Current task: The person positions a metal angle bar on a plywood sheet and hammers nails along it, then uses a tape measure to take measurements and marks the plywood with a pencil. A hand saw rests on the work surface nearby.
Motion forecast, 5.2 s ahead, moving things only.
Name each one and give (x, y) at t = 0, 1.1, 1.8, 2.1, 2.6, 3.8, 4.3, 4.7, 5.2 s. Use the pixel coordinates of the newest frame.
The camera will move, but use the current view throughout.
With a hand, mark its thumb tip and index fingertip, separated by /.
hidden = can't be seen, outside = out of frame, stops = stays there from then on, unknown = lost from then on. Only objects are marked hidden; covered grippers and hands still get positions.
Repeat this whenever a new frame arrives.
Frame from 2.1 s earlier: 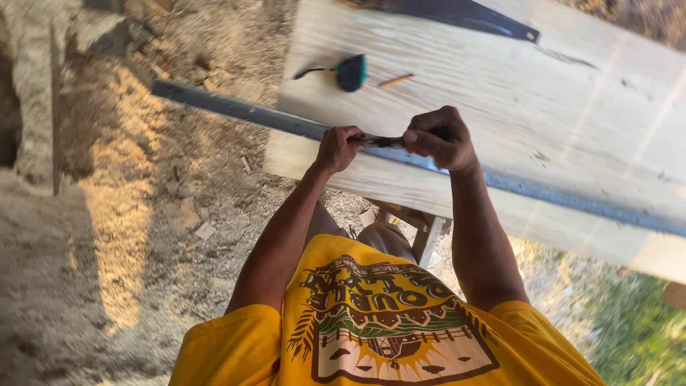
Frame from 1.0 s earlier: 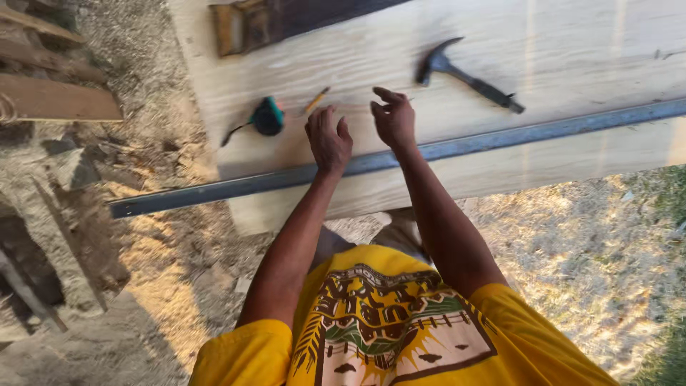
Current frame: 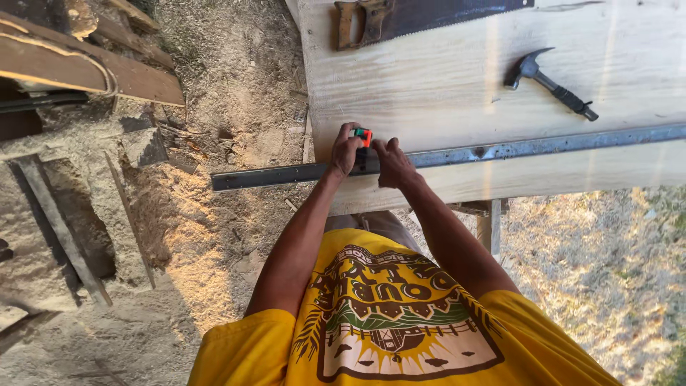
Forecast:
tape measure with yellow blade: (361, 137) (336, 212) (326, 222) (328, 228) (329, 226) (328, 219) (329, 212) (337, 205) (346, 196)
yellow pencil: hidden (355, 159) (327, 162) (326, 168) (328, 169) (341, 144) (348, 115) (365, 123) (363, 128)
long metal angle bar: (482, 153) (482, 153) (482, 153) (482, 153) (482, 153) (482, 153) (396, 139) (379, 149) (423, 150)
left hand: (364, 134)/(365, 115) (348, 192)/(337, 200) (328, 202)/(329, 207) (327, 210)/(329, 209) (328, 209)/(328, 206) (327, 207)/(324, 204) (327, 201)/(326, 198) (336, 191)/(335, 190) (346, 183)/(345, 182)
right hand: (384, 173)/(373, 142) (343, 175)/(345, 170) (318, 177)/(316, 171) (316, 183)/(313, 172) (316, 183)/(315, 174) (328, 149)/(320, 121) (344, 119)/(340, 101) (370, 135)/(360, 114) (425, 130)/(409, 105)

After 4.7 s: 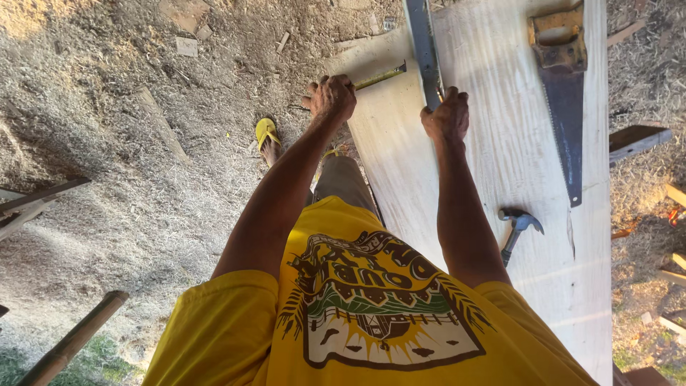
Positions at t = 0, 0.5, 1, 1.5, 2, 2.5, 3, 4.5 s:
tape measure with yellow blade: (339, 92) (351, 99) (338, 100) (330, 107) (320, 86) stops
yellow pencil: (441, 96) (433, 97) (425, 97) (413, 83) (399, 67) (397, 56) (396, 59) (397, 64)
long metal angle bar: (439, 116) (437, 165) (428, 108) (412, 109) stops
left hand: (352, 86)/(351, 86) (365, 96)/(363, 95) (351, 96)/(349, 96) (346, 98)/(340, 101) (330, 77)/(334, 78) (328, 71)/(330, 75) (330, 73)/(332, 75) (335, 74)/(335, 77)
right hand: (425, 108)/(447, 89) (437, 164)/(457, 140) (412, 109)/(437, 88) (397, 87)/(417, 80) (376, 56)/(387, 50) (372, 44)/(379, 40) stops

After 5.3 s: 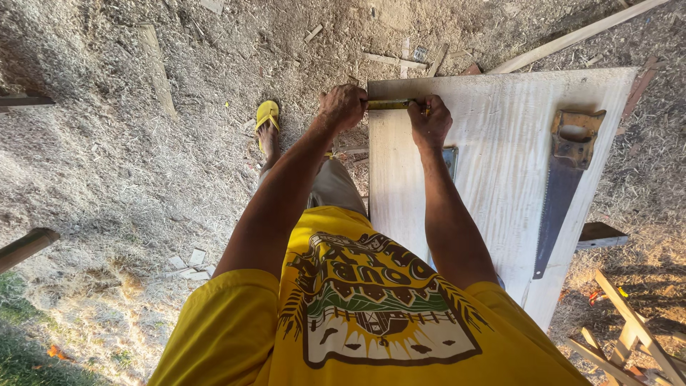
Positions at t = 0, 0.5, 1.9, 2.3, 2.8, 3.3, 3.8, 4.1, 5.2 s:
yellow pencil: (424, 109) (425, 107) (421, 122) (414, 122) (412, 121) (411, 120) (412, 120) (412, 121) (412, 127)
left hand: (370, 99)/(370, 103) (367, 96)/(370, 105) (367, 99)/(369, 99) (365, 98)/(368, 97) (364, 97)/(367, 97) (364, 97)/(364, 95) (365, 99)/(366, 98) (366, 101)/(367, 100) (379, 116)/(375, 113)
right hand: (411, 94)/(417, 96) (411, 94)/(419, 98) (416, 107)/(421, 105) (411, 104)/(415, 103) (408, 102)/(412, 101) (409, 101)/(414, 101) (409, 101)/(414, 101) (410, 101)/(415, 100) (388, 110)/(388, 111)

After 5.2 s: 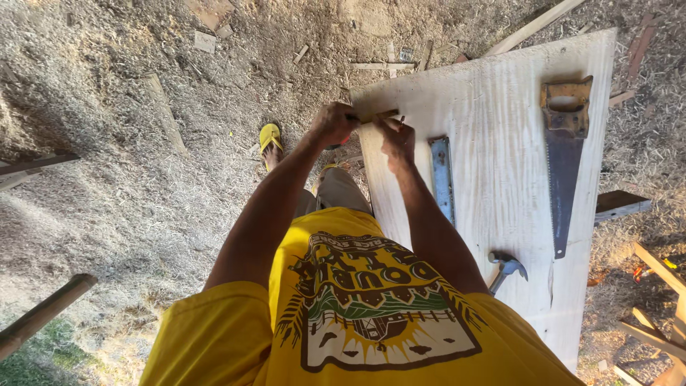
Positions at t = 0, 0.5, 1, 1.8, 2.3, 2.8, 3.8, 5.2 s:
tape measure with yellow blade: (341, 123) (313, 130) (365, 116) (418, 114) (406, 111) (335, 118) (337, 124) (338, 124)
yellow pencil: (397, 124) (479, 108) (526, 109) (501, 156) (459, 135) (392, 118) (374, 131) (372, 127)
left hand: (365, 120)/(362, 118) (341, 126)/(333, 125) (385, 112)/(380, 115) (437, 108)/(430, 109) (425, 100)/(418, 101) (355, 113)/(349, 113) (356, 118)/(349, 121) (356, 119)/(350, 120)
right hand: (370, 112)/(371, 113) (458, 89)/(457, 89) (515, 94)/(546, 93) (500, 141)/(520, 143) (459, 121)/(462, 122) (391, 107)/(383, 121) (363, 123)/(368, 116) (356, 125)/(361, 122)

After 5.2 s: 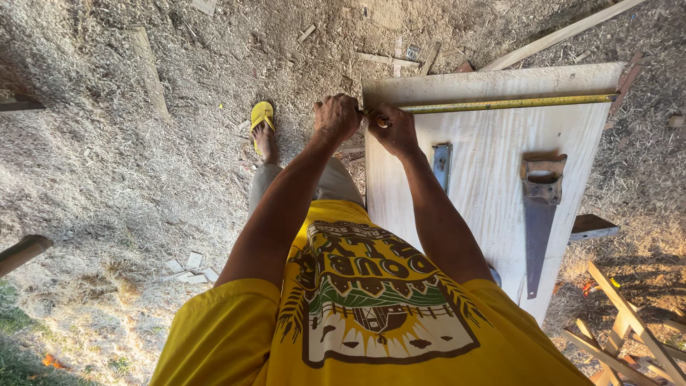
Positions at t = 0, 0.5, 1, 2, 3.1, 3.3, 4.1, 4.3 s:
tape measure with yellow blade: (344, 114) (345, 113) (345, 100) (344, 105) (345, 105) (343, 104) (341, 105) (333, 127)
yellow pencil: (381, 122) (384, 120) (370, 142) (383, 116) (382, 114) (381, 113) (402, 146) (405, 179)
left hand: (364, 112)/(357, 111) (364, 110)/(357, 110) (362, 98)/(355, 97) (362, 100)/(356, 100) (362, 102)/(356, 103) (361, 101)/(354, 104) (360, 108)/(353, 106) (363, 125)/(355, 123)
right hand: (365, 118)/(370, 115) (370, 113)/(374, 112) (358, 138)/(364, 134) (367, 109)/(370, 104) (366, 109)/(370, 106) (365, 108)/(369, 105) (391, 138)/(397, 138) (400, 167)/(402, 172)

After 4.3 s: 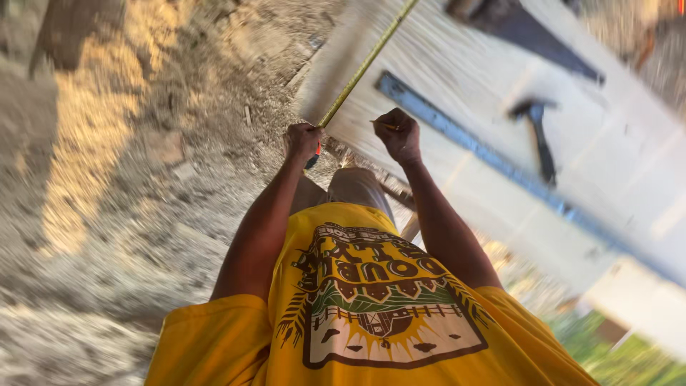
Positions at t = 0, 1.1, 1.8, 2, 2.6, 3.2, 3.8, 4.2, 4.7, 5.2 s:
tape measure with yellow blade: (311, 152) (425, 315) (506, 366) (526, 369) (569, 361) (587, 363) outside outside outside (626, 374)
yellow pencil: (386, 127) (451, 364) outside outside outside outside (673, 323) (679, 330) hidden hidden
long metal angle bar: (547, 196) (547, 196) (547, 196) (547, 196) (547, 196) (547, 196) (547, 196) (547, 196) (547, 196) outside
left hand: (325, 128)/(320, 133) (446, 324)/(438, 319) (524, 373)/(518, 370) (542, 375)/(536, 372) (582, 358)/(581, 357) (601, 356)/(589, 353) outside outside outside (636, 363)/(628, 360)
right hand: (373, 124)/(379, 125) (458, 366)/(449, 361) outside outside outside outside/(685, 341) (664, 325)/(663, 321) (670, 330)/(668, 330) outside outside

